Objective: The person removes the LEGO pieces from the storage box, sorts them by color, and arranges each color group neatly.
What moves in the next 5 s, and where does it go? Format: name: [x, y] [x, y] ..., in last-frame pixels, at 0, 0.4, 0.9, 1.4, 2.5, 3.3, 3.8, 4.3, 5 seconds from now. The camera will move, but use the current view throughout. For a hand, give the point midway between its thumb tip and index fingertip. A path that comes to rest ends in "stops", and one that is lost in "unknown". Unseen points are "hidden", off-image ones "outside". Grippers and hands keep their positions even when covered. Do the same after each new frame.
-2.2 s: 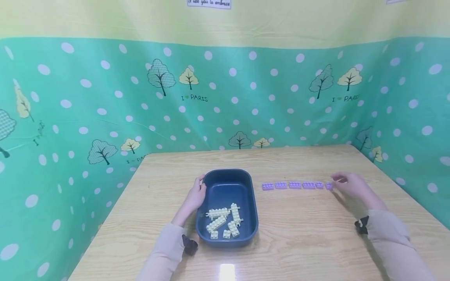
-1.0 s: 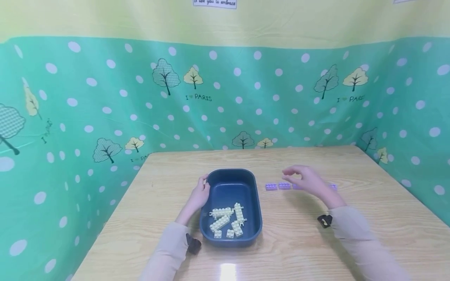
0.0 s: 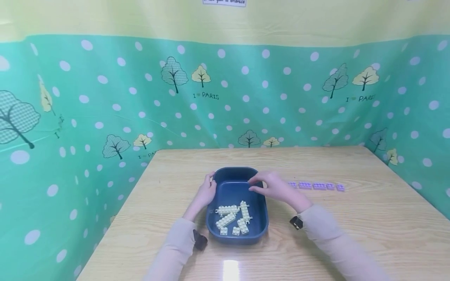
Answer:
cream LEGO piece with axle pegs: [228, 209] [228, 209] [228, 209] [227, 210] [229, 208] [228, 207] [227, 201] [235, 191] [256, 181]
right hand: [247, 188] [236, 195] [228, 203] [228, 209] [230, 208] [230, 208] [230, 201] [240, 192] [262, 181]

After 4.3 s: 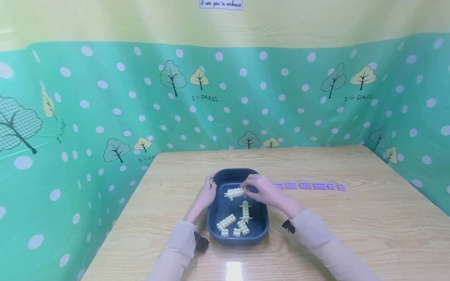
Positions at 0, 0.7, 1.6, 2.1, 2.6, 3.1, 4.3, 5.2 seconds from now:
cream LEGO piece with axle pegs: [236, 192] [256, 182] [275, 181] [282, 186] [283, 192] stops
right hand: [240, 193] [262, 182] [281, 182] [286, 187] [289, 192] [288, 195] [286, 194] [275, 183]

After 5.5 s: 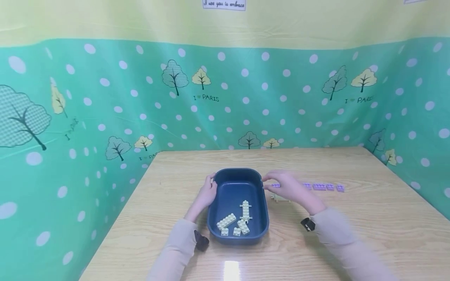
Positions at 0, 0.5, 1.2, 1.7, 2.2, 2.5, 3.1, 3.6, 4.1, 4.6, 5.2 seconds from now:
cream LEGO piece with axle pegs: [245, 210] [245, 210] [245, 210] [246, 211] [242, 210] [240, 206] [238, 206] [237, 206] [235, 204] [235, 201] [248, 194]
right hand: [261, 185] [247, 196] [242, 206] [243, 207] [242, 206] [242, 204] [241, 207] [239, 208] [237, 204] [238, 200] [252, 193]

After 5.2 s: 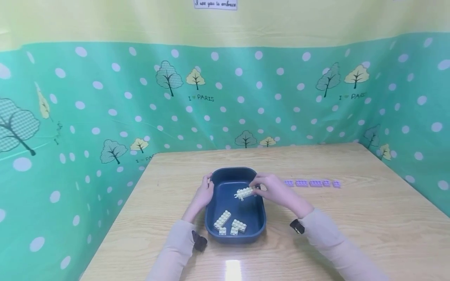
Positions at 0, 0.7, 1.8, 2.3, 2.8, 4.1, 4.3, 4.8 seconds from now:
cream LEGO piece with axle pegs: [245, 193] [264, 185] [292, 185] [299, 187] [303, 191] stops
right hand: [249, 192] [268, 185] [297, 184] [303, 187] [307, 190] [309, 196] [309, 196] [301, 186]

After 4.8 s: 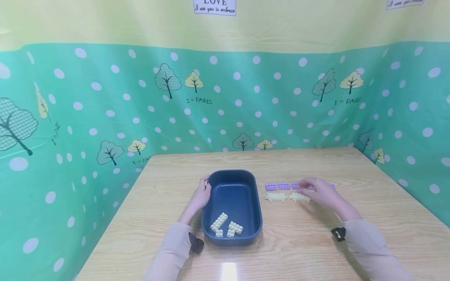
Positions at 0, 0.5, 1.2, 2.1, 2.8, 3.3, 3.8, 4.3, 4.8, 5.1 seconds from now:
right hand: [297, 188] [276, 184] [241, 190] [220, 209] [218, 219] [220, 217] [223, 216] [224, 217] [224, 218] [222, 214]

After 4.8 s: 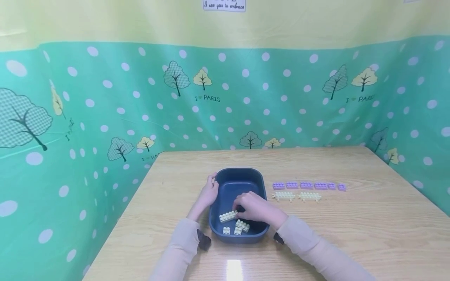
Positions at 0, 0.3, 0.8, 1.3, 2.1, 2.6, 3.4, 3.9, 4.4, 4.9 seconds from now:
long cream LEGO brick: [229, 215] [227, 213] [237, 198] [252, 192] [276, 185] [289, 184] [313, 185] [325, 190] [331, 194] [333, 197]
right hand: [231, 216] [229, 212] [240, 198] [256, 192] [280, 184] [296, 183] [320, 185] [332, 190] [338, 194] [340, 196]

